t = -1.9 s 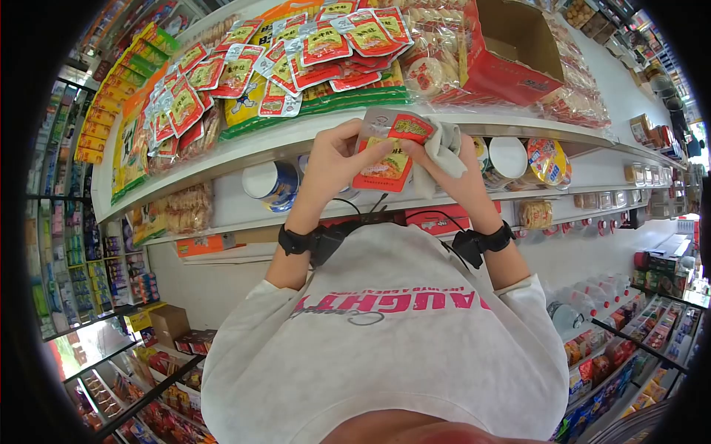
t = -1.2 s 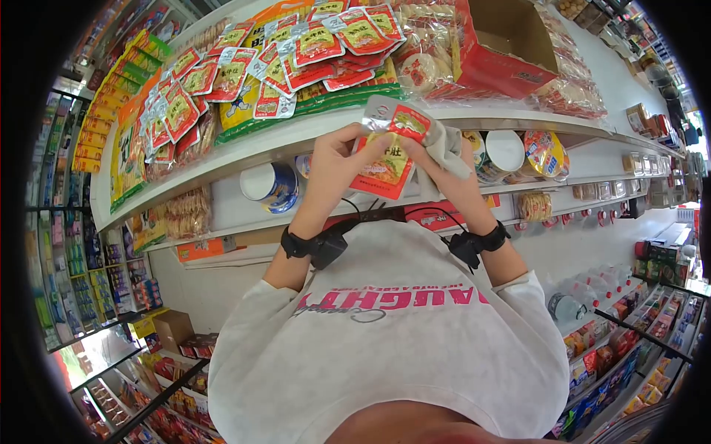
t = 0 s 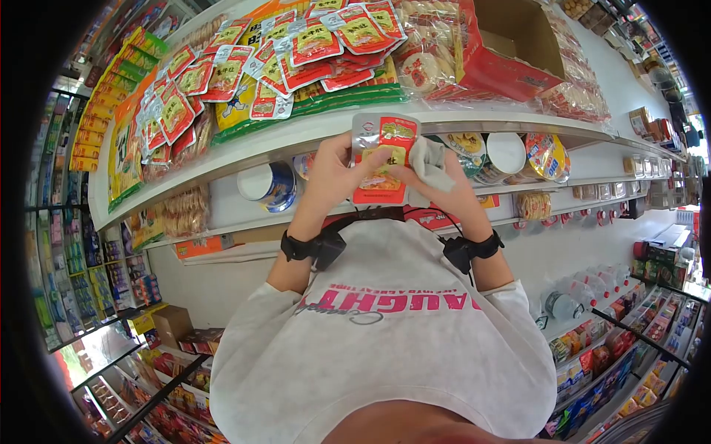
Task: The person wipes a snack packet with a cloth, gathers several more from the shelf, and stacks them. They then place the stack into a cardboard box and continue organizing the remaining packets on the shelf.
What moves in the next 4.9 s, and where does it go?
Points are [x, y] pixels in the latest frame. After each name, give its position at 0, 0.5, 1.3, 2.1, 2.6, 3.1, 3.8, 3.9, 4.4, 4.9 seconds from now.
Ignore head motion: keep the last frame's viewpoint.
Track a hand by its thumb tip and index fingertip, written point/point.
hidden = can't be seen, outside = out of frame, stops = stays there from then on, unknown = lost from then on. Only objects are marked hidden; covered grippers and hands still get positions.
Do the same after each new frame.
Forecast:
grey cleaning cloth: [430, 163] [431, 169] [360, 202] [228, 187] [240, 183] [247, 210] [424, 205] [473, 175] [478, 192] [602, 73]
red snack packet stack: [382, 159] [386, 152] [312, 122] [234, 172] [200, 199] [230, 196] [375, 153] [421, 159] [423, 179] [379, 209]
left hand: [390, 156]/[390, 141] [373, 143]/[376, 144] [280, 132]/[332, 96] [202, 193]/[233, 154] [182, 201]/[196, 172] [208, 208]/[213, 172] [353, 142]/[385, 105] [405, 144]/[419, 121] [416, 168]/[408, 155] [373, 200]/[366, 185]
right hand: [397, 167]/[407, 156] [392, 167]/[397, 158] [332, 188]/[327, 135] [218, 205]/[193, 185] [222, 200]/[229, 182] [234, 221]/[227, 192] [401, 226]/[405, 175] [445, 188]/[459, 138] [467, 199]/[465, 180] [602, 78]/[614, 82]

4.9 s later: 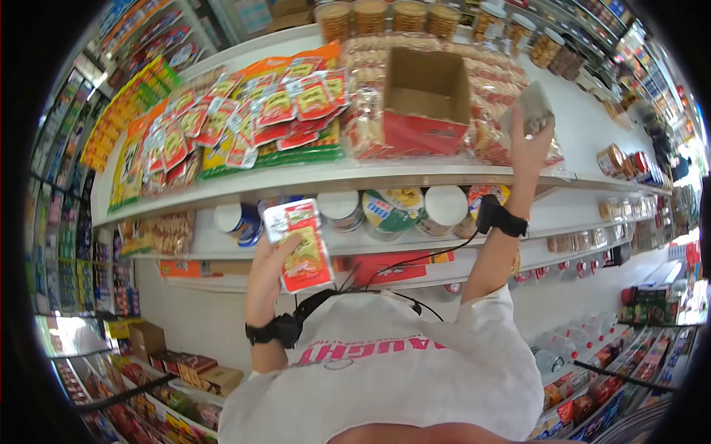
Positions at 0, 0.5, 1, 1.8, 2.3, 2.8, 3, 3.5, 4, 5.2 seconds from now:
red snack packet stack: [300, 245] [212, 221] [177, 208] [165, 213] [165, 222] [165, 215] [169, 218] [173, 211] [171, 211] [218, 181]
red snack packet: hidden hidden hidden [163, 177] [148, 182] [170, 214] [174, 217] hidden hidden hidden
red snack packet: hidden hidden [174, 131] [174, 131] [174, 131] [174, 131] [179, 129] [154, 209] [167, 208] hidden
left hand: [293, 236]/[294, 226] [212, 213]/[212, 204] [164, 200]/[174, 195] [157, 208]/[160, 199] [155, 220]/[161, 205] [156, 210]/[168, 198] [163, 212]/[173, 200] [157, 216]/[164, 199] [155, 211]/[174, 196] [236, 188]/[204, 150]
right hand: [528, 115]/[549, 118] [301, 137]/[294, 127] [178, 181]/[175, 173] [167, 220]/[164, 217] [161, 189]/[152, 183] [166, 202]/[158, 199] [191, 148]/[187, 139] [175, 218]/[155, 208] [181, 235]/[169, 208] [224, 194]/[227, 157]

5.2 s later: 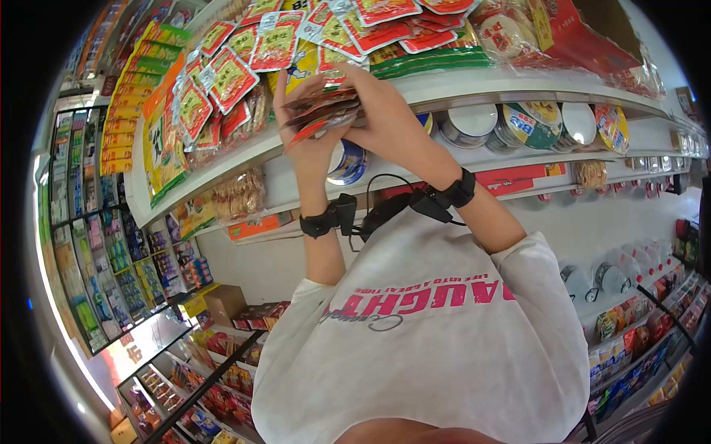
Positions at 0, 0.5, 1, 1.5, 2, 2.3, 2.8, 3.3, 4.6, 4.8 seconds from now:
red snack packet stack: [324, 111] [324, 94] [320, 80] [326, 90] [330, 84] [334, 79] [341, 54] [339, 55] [335, 71] [328, 79]
red snack packet: [229, 80] [229, 80] [229, 80] [229, 80] [231, 80] [240, 81] [317, 95] [306, 92] [326, 82] hidden
left hand: [357, 115]/[284, 72] [340, 124]/[254, 70] [323, 102]/[273, 73] [323, 95]/[281, 68] [248, 88]/[222, 69] [241, 97]/[228, 84] [349, 123]/[344, 96] [345, 94]/[270, 74] [340, 97]/[300, 79] [351, 103]/[305, 87]
right hand: [338, 127]/[337, 71] [335, 114]/[317, 76] [331, 104]/[323, 63] [332, 110]/[317, 78] [332, 105]/[319, 76] [332, 98]/[321, 69] [336, 75]/[329, 51] [332, 74]/[332, 55] [331, 93]/[325, 59] [331, 102]/[327, 56]

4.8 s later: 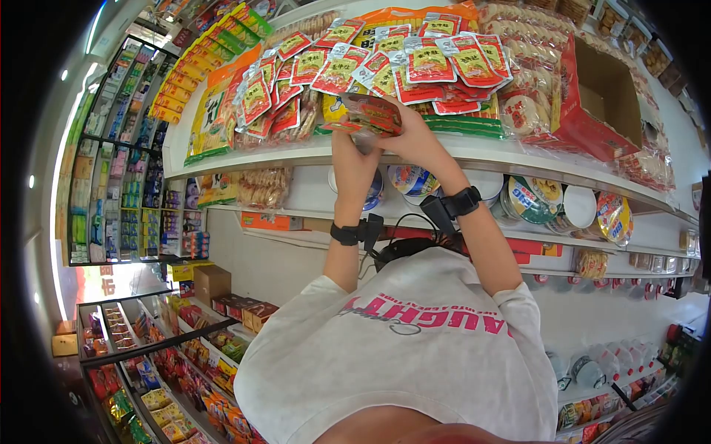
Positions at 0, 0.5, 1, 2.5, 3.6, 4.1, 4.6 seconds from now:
red snack packet stack: [369, 117] [371, 113] [374, 113] [379, 103] [372, 108] [370, 112] [372, 114]
red snack packet: [254, 97] [254, 97] [254, 92] [371, 142] [370, 112] hidden hidden
left hand: [381, 142]/[350, 116] [383, 149]/[339, 99] [267, 97]/[242, 86] [381, 152]/[366, 126] [385, 137]/[336, 94] [396, 152]/[325, 103] [376, 149]/[326, 104]
right hand: [364, 136]/[373, 98] [364, 135]/[367, 102] [367, 135]/[368, 101] [369, 122]/[376, 98] [366, 122]/[370, 105] [360, 143]/[368, 100] [360, 143]/[366, 100]

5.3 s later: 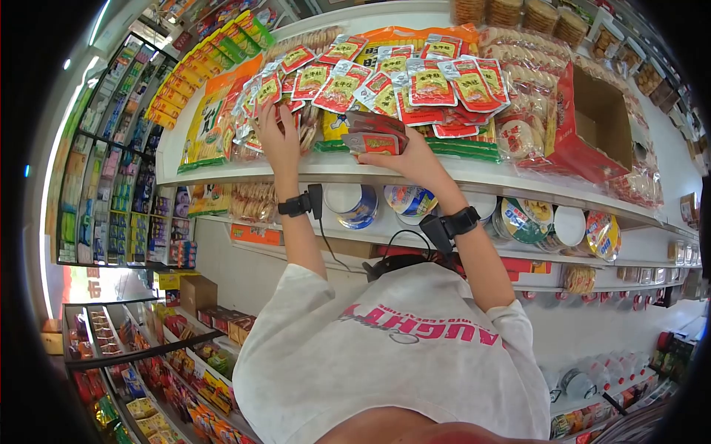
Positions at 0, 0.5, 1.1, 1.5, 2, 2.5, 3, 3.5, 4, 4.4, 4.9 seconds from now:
red snack packet: [268, 90] [284, 103] [358, 144] [353, 139] [354, 140] [351, 139] [369, 144] hidden hidden hidden hidden
red snack packet: hidden [268, 87] [268, 87] [268, 87] [268, 87] [268, 87] [268, 87] [268, 87] [267, 86] [285, 104] [266, 112]
left hand: [287, 109]/[277, 103] [289, 122]/[277, 104] [381, 180]/[378, 154] [376, 160]/[321, 129] [377, 162]/[320, 120] [373, 163]/[317, 130] [376, 166]/[348, 137] [344, 154]/[334, 129] [285, 106]/[285, 107] [283, 120]/[275, 102] [284, 133]/[271, 119]
right hand: [364, 160]/[371, 126] [364, 160]/[369, 127] [374, 150]/[378, 122] [370, 149]/[380, 121] [368, 146]/[378, 119] [367, 151]/[384, 105] [363, 161]/[377, 114] [366, 154]/[376, 115] [366, 155]/[376, 115] unknown

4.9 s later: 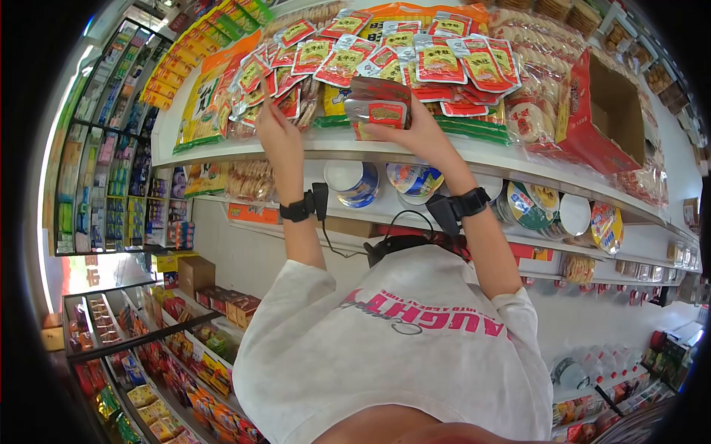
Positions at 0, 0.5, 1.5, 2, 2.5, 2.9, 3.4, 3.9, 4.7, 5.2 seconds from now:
red snack packet stack: [379, 108] [389, 104] [384, 106] [385, 107] [387, 104] [384, 107] [378, 110] [379, 110] [434, 162] [464, 180]
red snack packet: [263, 85] [358, 114] [342, 107] [343, 113] [353, 115] [352, 118] [382, 124] hidden hidden hidden
left hand: [282, 108]/[269, 94] [376, 148]/[360, 103] [360, 131]/[291, 99] [354, 136]/[320, 109] [371, 136]/[336, 111] [380, 143]/[350, 116] [389, 143]/[319, 96] [396, 152]/[343, 96] [431, 191]/[420, 143] [461, 216]/[454, 164]
right hand: [370, 130]/[383, 92] [374, 125]/[385, 90] [374, 121]/[381, 91] [373, 125]/[381, 94] [375, 127]/[381, 98] [372, 132]/[381, 96] [369, 147]/[388, 75] [366, 141]/[390, 73] [425, 203]/[488, 103] [451, 240]/[462, 190]

